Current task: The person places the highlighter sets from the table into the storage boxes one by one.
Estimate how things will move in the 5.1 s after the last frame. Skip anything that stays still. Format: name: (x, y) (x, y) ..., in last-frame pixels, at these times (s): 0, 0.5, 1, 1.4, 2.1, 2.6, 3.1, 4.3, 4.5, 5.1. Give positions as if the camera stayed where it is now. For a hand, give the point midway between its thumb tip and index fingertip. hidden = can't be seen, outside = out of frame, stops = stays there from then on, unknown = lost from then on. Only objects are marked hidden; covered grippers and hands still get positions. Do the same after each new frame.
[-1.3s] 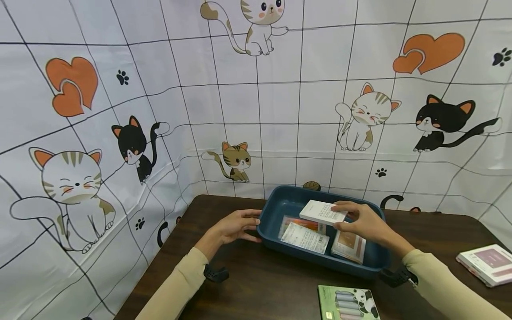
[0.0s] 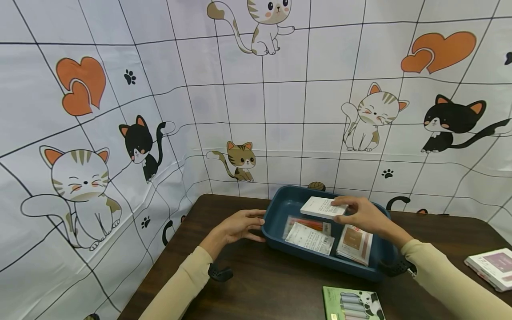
white highlighter box with printed text: (323, 208) (319, 210) (320, 218) (325, 215) stops
right hand: (329, 211) (325, 212) (323, 213) (328, 212) (337, 218) (345, 223) (349, 223) (382, 224) (388, 224) (399, 222)

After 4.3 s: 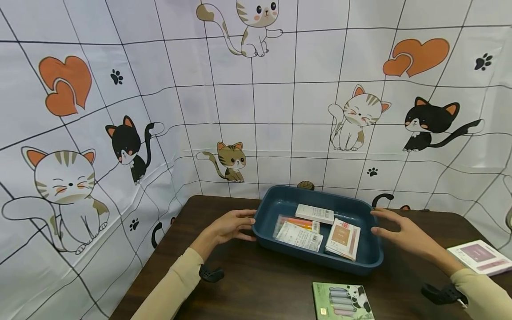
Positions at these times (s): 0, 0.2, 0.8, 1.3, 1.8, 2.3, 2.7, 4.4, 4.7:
right hand: (367, 220) (373, 220) (383, 218) (390, 220) (403, 222) (414, 227) (419, 233) (457, 249) (466, 252)

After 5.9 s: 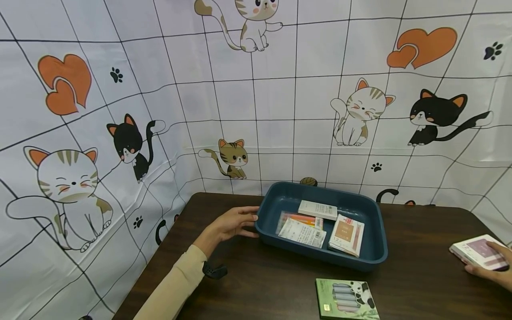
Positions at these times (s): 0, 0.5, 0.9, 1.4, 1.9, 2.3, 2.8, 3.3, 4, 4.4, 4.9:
white and purple highlighter box: (481, 252) (480, 252) (484, 252) (483, 250) (478, 248) (470, 244) (453, 232) (428, 225) (395, 217) (379, 215) (360, 214)
right hand: (475, 249) (474, 250) (476, 247) (476, 245) (471, 246) (461, 241) (445, 232) (422, 228) (391, 222) (373, 220) (354, 219)

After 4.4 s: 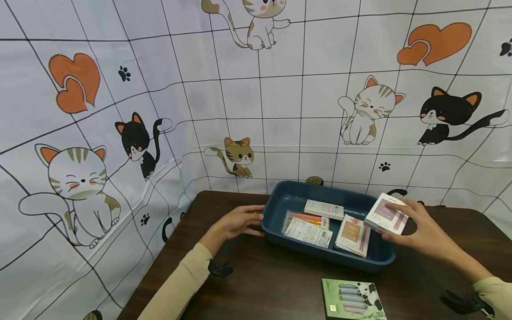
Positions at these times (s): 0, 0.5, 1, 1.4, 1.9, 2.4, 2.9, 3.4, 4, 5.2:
white and purple highlighter box: (387, 215) (367, 214) (356, 215) (350, 216) (344, 217) (336, 215) (334, 222) stops
right hand: (381, 220) (361, 219) (351, 220) (346, 221) (340, 221) (331, 220) (331, 222) (334, 221) (340, 234) (350, 259)

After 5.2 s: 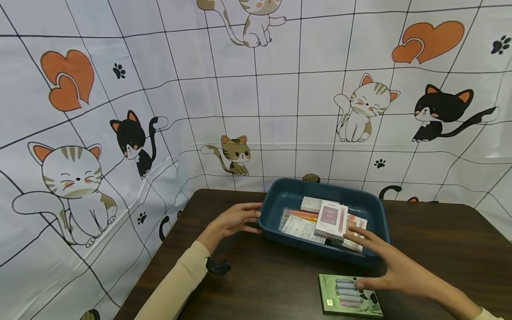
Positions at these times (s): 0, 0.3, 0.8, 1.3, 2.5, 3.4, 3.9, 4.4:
right hand: (346, 254) (354, 264) (368, 280) (377, 297) (358, 295) (342, 298) stops

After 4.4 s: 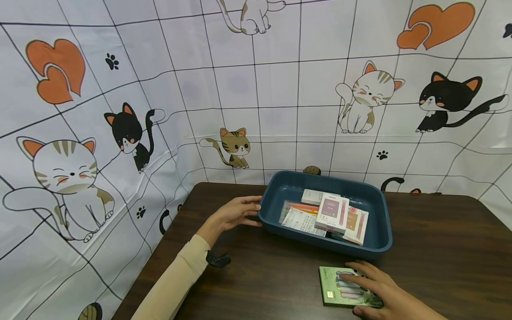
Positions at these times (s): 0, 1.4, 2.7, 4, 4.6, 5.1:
green panda highlighter box: (350, 287) (355, 284) (359, 268) (347, 235) (337, 223) (322, 218)
right hand: (342, 289) (347, 289) (352, 275) (340, 240) (330, 228) (317, 220)

